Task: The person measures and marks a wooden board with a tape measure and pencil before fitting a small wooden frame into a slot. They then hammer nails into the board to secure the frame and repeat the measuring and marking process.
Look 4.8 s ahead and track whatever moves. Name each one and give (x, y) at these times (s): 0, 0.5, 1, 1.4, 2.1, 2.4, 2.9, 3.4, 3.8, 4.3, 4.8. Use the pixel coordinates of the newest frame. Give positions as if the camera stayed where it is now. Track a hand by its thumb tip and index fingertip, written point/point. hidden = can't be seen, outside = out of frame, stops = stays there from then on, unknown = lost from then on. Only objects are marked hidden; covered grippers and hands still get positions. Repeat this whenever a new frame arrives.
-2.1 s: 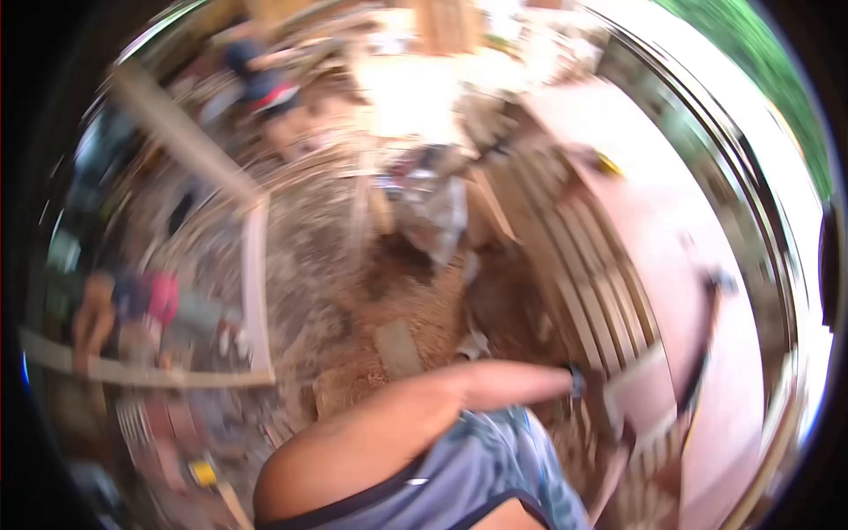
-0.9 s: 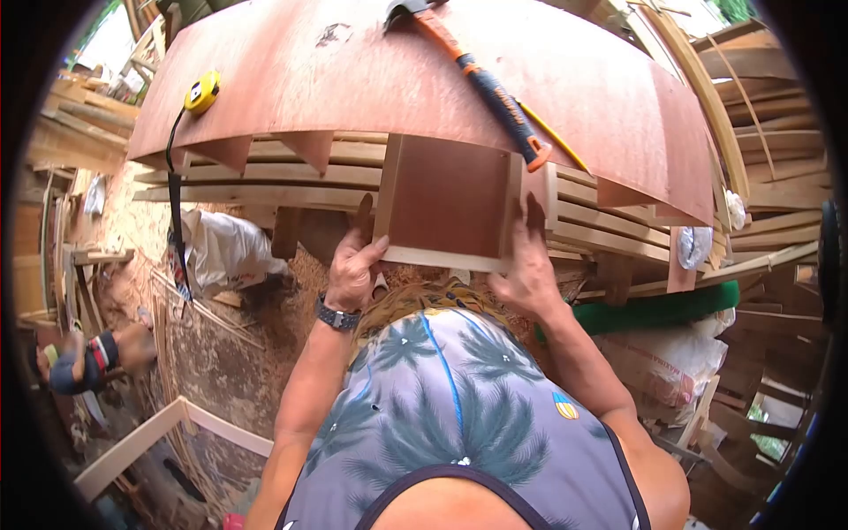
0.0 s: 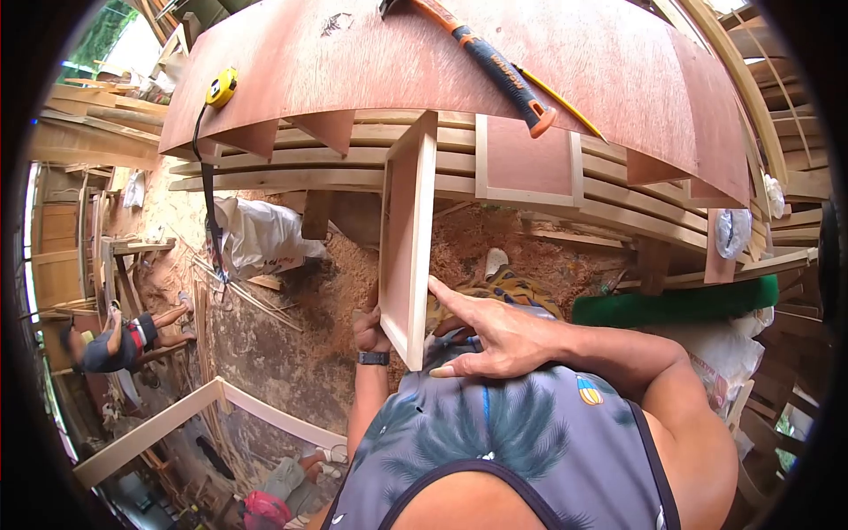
small wooden framed plywood panel: (407, 236) (368, 288) (241, 337) (234, 360) (273, 321) (322, 286) (370, 246) (430, 178) (471, 150) (461, 143) (463, 130)
left hand: (382, 308)/(380, 277) (310, 357)/(308, 325) (259, 410)/(240, 395) (262, 425)/(246, 416) (257, 401)/(245, 387) (311, 358)/(314, 339) (340, 314)/(351, 297) (385, 222)/(394, 204) (428, 172)/(441, 159) (380, 93)/(406, 94) (385, 92)/(422, 92)
right hand: (449, 372)/(432, 265) (444, 358)/(419, 291) (403, 349)/(375, 293) (393, 346)/(364, 292) (396, 311)/(371, 258) (346, 330)/(327, 256) (379, 313)/(374, 236) (441, 226)/(443, 168) (432, 176)/(451, 156) (446, 166)/(463, 147) (438, 135)/(477, 112)

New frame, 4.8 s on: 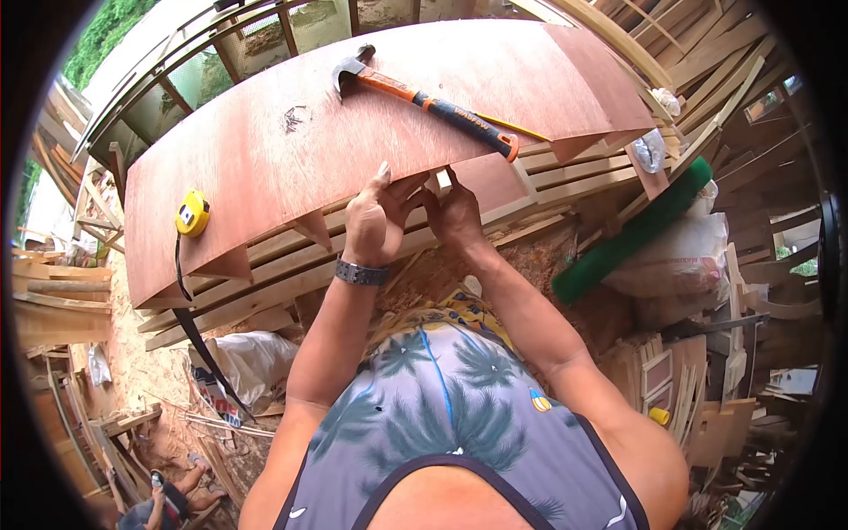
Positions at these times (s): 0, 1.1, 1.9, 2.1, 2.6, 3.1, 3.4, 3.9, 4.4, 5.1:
yellow tape measure: (192, 213) (190, 202) (419, 286) (416, 304) (408, 277) (489, 248) (539, 200) (531, 186) (528, 186) (526, 172)
yellow pencil: (514, 127) (514, 127) (522, 146) (530, 149) (545, 181) (474, 241) (523, 195) (513, 179) (554, 154) (495, 94)
orange and black claw hammer: (421, 101) (421, 101) (421, 101) (421, 101) (421, 101) (421, 101) (421, 101) (421, 101) (421, 101) (438, 92)
left hand: (382, 168)/(407, 159) (196, 204)/(175, 203) (396, 275)/(408, 265) (397, 291)/(410, 284) (392, 268)/(404, 263) (339, 255)/(348, 240) (419, 224)/(434, 214) (491, 171)/(506, 168) (482, 162)/(500, 160) (472, 156)/(487, 159)
right hand: (426, 192)/(445, 161) (509, 106)/(499, 92) (497, 118)/(494, 107) (524, 136)/(513, 117) (527, 199)/(521, 191) (481, 267)/(471, 230) (531, 212)/(516, 184) (518, 200)/(508, 171) (525, 169)/(528, 132) (513, 114)/(508, 96)

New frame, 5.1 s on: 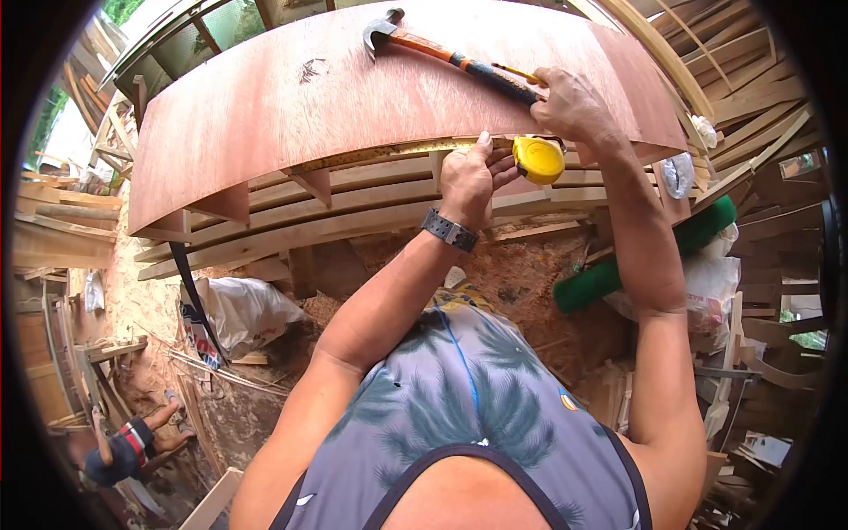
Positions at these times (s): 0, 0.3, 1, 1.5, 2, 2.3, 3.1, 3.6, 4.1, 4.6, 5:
yellow tape measure: (538, 159) (534, 158) (551, 154) (551, 155) (552, 154) (552, 155) (552, 155) (554, 156) (537, 227) (578, 193) (578, 171)
yellow pencil: (519, 74) (525, 87) (484, 102) (483, 104) (482, 104) (482, 104) (483, 102) (489, 103) (552, 242) (585, 199) (567, 178)
left hand: (484, 133)/(500, 140) (483, 133)/(496, 141) (488, 131)/(485, 124) (490, 133)/(480, 122) (489, 134)/(480, 120) (488, 135)/(479, 121) (489, 134)/(479, 122) (485, 135)/(486, 122) (504, 210)/(517, 205) (457, 199)/(456, 198) (462, 159)/(439, 163)
right hand: (535, 98)/(534, 79) (504, 51)/(477, 86) (439, 103)/(448, 123) (438, 105)/(447, 123) (438, 104)/(448, 120) (439, 103)/(447, 125) (440, 102)/(448, 122) (442, 105)/(452, 122) (535, 248)/(531, 202) (558, 202)/(572, 184) (547, 162)/(559, 159)

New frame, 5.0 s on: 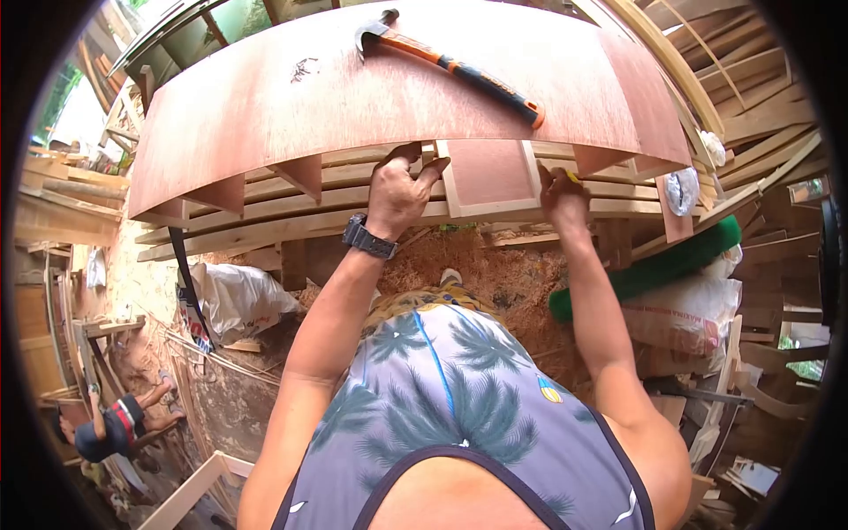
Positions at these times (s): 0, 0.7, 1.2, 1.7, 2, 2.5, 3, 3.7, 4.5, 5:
yellow pencil: (558, 188) (509, 141) (505, 144) (504, 144) (505, 145) (503, 185) (475, 63) (513, 101) (534, 253) (540, 252)
orange and black claw hammer: (448, 64) (448, 64) (448, 64) (448, 64) (448, 64) (448, 64) (439, 60) (462, 61) (503, 172) (501, 186)
small metal nail: hidden hidden hidden hidden hidden hidden hidden (298, 76) (305, 59) (399, 110)
left hand: (443, 163)/(422, 166) (427, 162)/(437, 145) (423, 155)/(423, 146) (427, 152)/(424, 141) (427, 154)/(423, 143) (376, 173)/(365, 185) (286, 81)/(287, 69) (292, 80)/(295, 74) (296, 73)/(302, 67) (391, 109)/(398, 105)
right hand: (539, 169)/(553, 168) (465, 121)/(450, 115) (465, 121)/(447, 117) (464, 121)/(444, 116) (465, 122)/(446, 116) (460, 171)/(460, 182) (431, 72)/(469, 58) (463, 78)/(488, 112) (476, 229)/(486, 229) (481, 233)/(494, 233)

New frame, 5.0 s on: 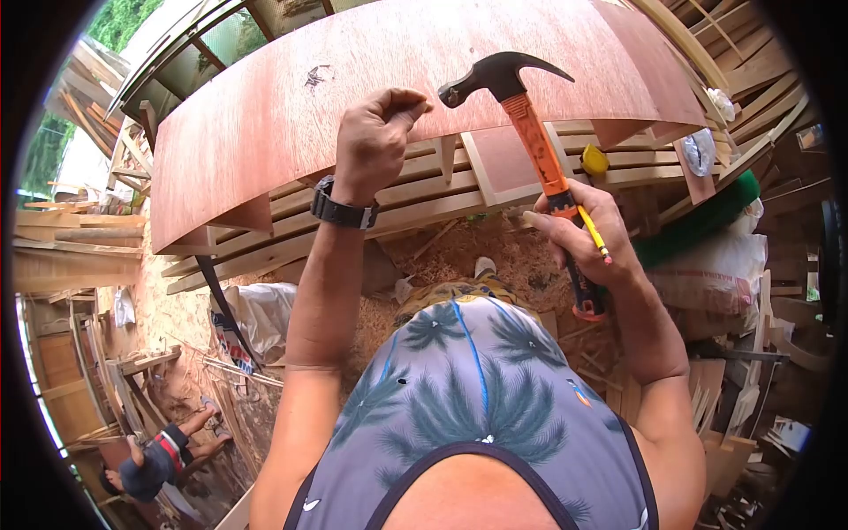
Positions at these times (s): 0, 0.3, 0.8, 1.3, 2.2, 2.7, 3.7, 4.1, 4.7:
yellow pencil: (592, 231) (601, 225) (597, 211) (596, 210) (586, 207) (602, 203) (614, 229) (617, 233) (592, 201)
orange and black claw hammer: (547, 170) (558, 165) (559, 159) (556, 162) (539, 160) (550, 150) (573, 173) (575, 184) (554, 205)
small metal nail: (429, 105) (442, 112) (447, 117) stops
left hand: (421, 104)/(427, 100) (436, 114)/(436, 112) (439, 118)/(434, 117) (438, 117)/(435, 116) (443, 121)/(440, 118) (443, 121)/(443, 121) (445, 139)/(424, 105) stops
right hand: (534, 219)/(545, 217) (547, 215)/(555, 212) (556, 214)/(561, 204) (556, 212)/(566, 201) (553, 198)/(553, 163) (559, 198)/(557, 160) (577, 219)/(578, 188) (581, 230)/(582, 199) (582, 213)/(568, 190)

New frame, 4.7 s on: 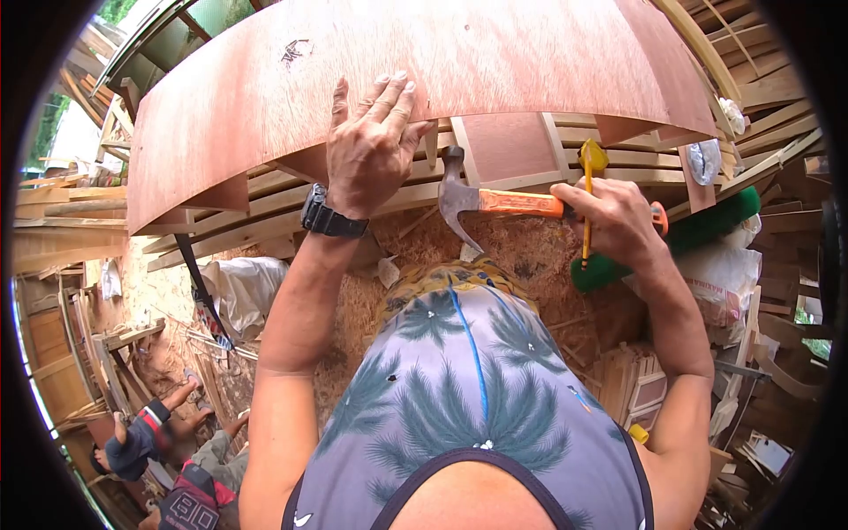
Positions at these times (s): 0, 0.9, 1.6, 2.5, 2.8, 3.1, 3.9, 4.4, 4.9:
yellow pencil: (587, 205) (583, 171) (602, 218) (569, 258) (580, 262) (591, 260) (613, 224) (579, 205) (572, 203)
orange and black claw hammer: (543, 205) (539, 176) (551, 163) (524, 221) (535, 224) (554, 207) (565, 140) (521, 146) (520, 147)
left hand: (427, 123)/(409, 89) (423, 123)/(411, 88) (427, 127)/(411, 88) (420, 123)/(416, 86) (424, 127)/(414, 88) (438, 136)/(407, 91) (443, 127)/(400, 92) stops
right hand: (574, 217)/(560, 191) (579, 183)/(557, 158) (549, 222)/(549, 185) (520, 229)/(502, 224) (532, 240)/(520, 232) (549, 254)/(552, 200) (566, 194)/(575, 117) (550, 201)/(532, 131) (538, 195)/(529, 129)

